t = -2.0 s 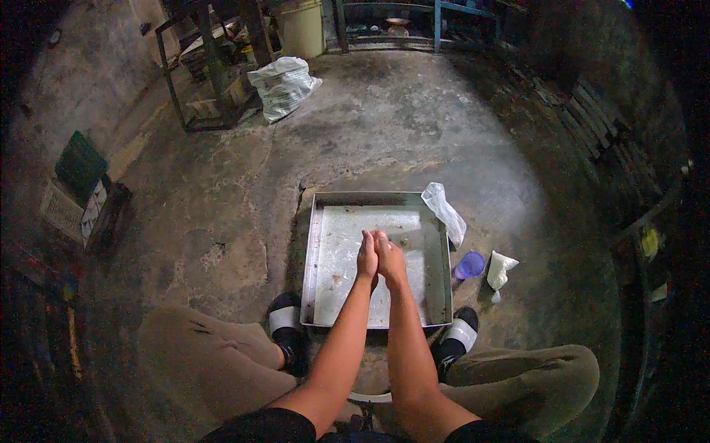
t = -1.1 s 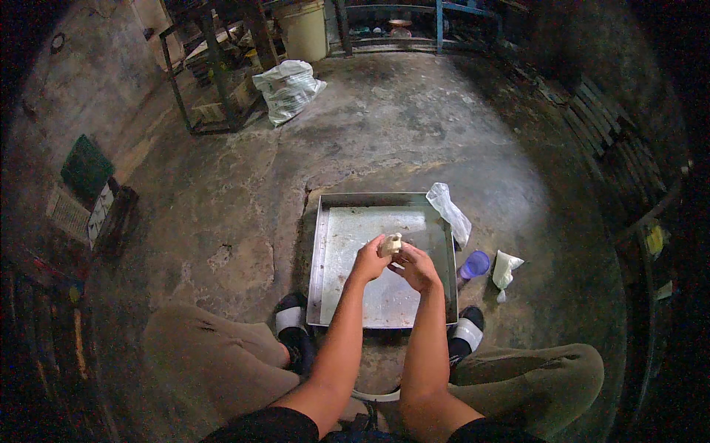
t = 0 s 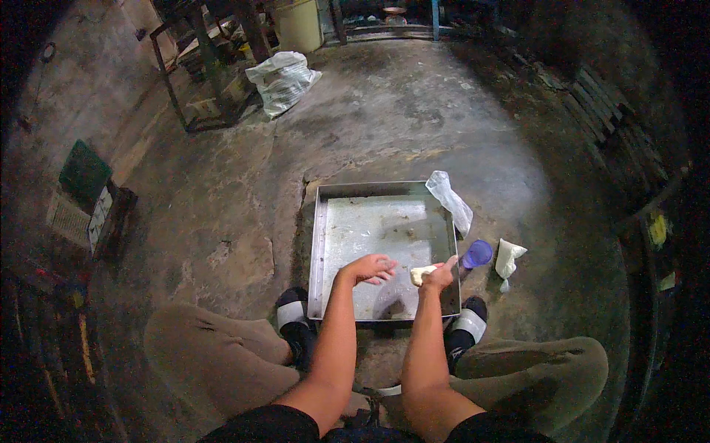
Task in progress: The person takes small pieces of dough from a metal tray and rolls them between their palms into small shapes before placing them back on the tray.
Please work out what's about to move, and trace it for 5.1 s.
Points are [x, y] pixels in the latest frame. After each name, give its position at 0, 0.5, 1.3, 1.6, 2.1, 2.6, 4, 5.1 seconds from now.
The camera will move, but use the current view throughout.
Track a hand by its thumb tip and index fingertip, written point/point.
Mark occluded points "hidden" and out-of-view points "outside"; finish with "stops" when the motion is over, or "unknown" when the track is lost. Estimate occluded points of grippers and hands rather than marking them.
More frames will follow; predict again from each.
piece of pale dough: [423, 275] [377, 248] [383, 254] [385, 256] [387, 236] [409, 246] [384, 261] [380, 264]
left hand: [398, 263]/[395, 264] [375, 233]/[386, 240] [400, 235]/[385, 230] [370, 230]/[362, 230] [398, 239]/[386, 230] [415, 237]/[406, 245] [383, 257]/[375, 257] [381, 278]/[380, 270]
right hand: [458, 256]/[438, 265] [386, 235]/[392, 231] [422, 232]/[396, 228] [410, 228]/[391, 246] [409, 221]/[394, 230] [427, 219]/[418, 237] [402, 247]/[398, 259] [395, 233]/[403, 229]

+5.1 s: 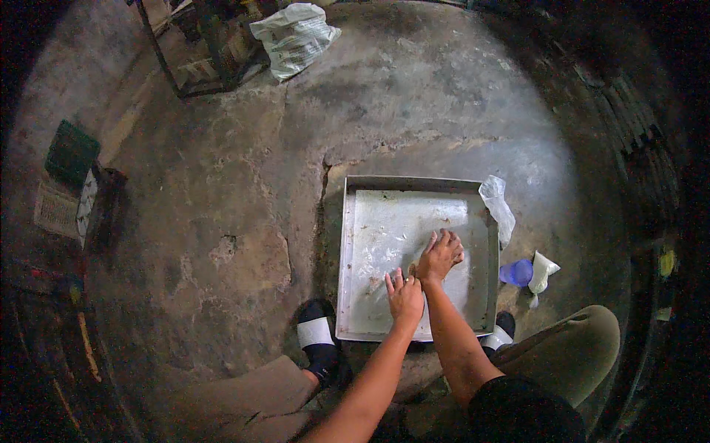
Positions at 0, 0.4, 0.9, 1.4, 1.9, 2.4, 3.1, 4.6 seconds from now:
left hand: [415, 286]/[413, 276] [413, 287]/[411, 277] [411, 284]/[411, 271] [408, 289]/[410, 271] [407, 288]/[405, 279] [411, 288]/[410, 275] [410, 277]/[408, 270] [399, 270]/[397, 263]
right hand: [435, 236]/[443, 231] [424, 228]/[431, 219] [440, 226]/[453, 220] [434, 227]/[441, 214] [427, 221]/[440, 214] [411, 214]/[417, 203] [422, 250]/[426, 257] [407, 216]/[414, 211]

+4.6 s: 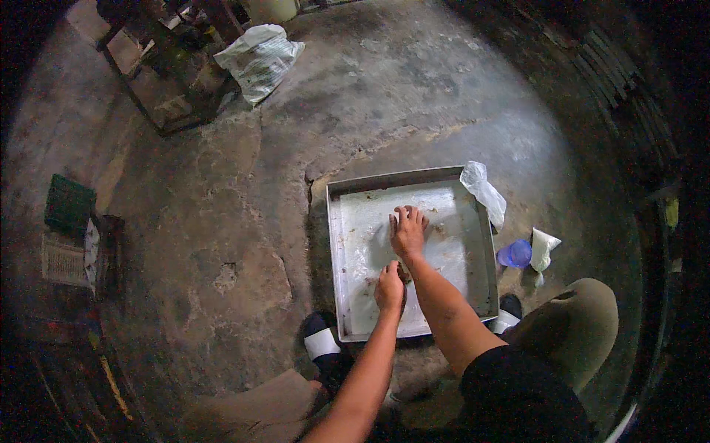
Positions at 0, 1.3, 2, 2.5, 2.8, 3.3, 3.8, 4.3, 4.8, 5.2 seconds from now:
piece of pale dough: [404, 270] [414, 270] [423, 269] [432, 264] [439, 266] [451, 265] [454, 266] [453, 262] [385, 280] [378, 269]
left hand: [396, 271]/[394, 265] [382, 231]/[392, 241] [416, 246]/[403, 231] [409, 229]/[410, 230] [400, 227]/[419, 223] [419, 241]/[432, 242] [443, 267]/[419, 265] [429, 237]/[441, 224] [342, 248]/[368, 261] [366, 255]/[364, 259]
right hand: [395, 218]/[401, 211] [414, 241]/[410, 248] [423, 241]/[422, 246] [426, 246]/[419, 237] [439, 242]/[427, 231] [459, 219]/[430, 219] [457, 216]/[435, 240] [452, 219]/[424, 234] [467, 219]/[491, 209] [494, 199]/[497, 200]

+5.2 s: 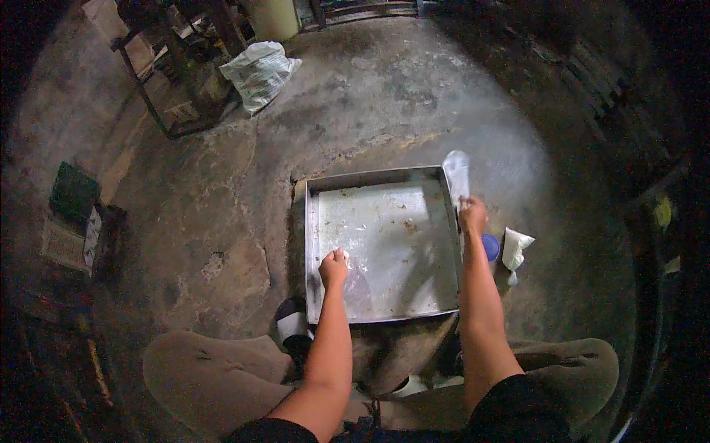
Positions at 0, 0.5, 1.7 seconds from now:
piece of pale dough: [341, 258] [328, 272] [328, 272]
empty clear plastic bag: [458, 186] [411, 198] [406, 248]
left hand: [334, 248]/[334, 254] [385, 231]/[392, 227] [373, 257]/[371, 256]
right hand: [457, 197]/[461, 198] [420, 201]/[419, 206] [408, 222]/[415, 212]

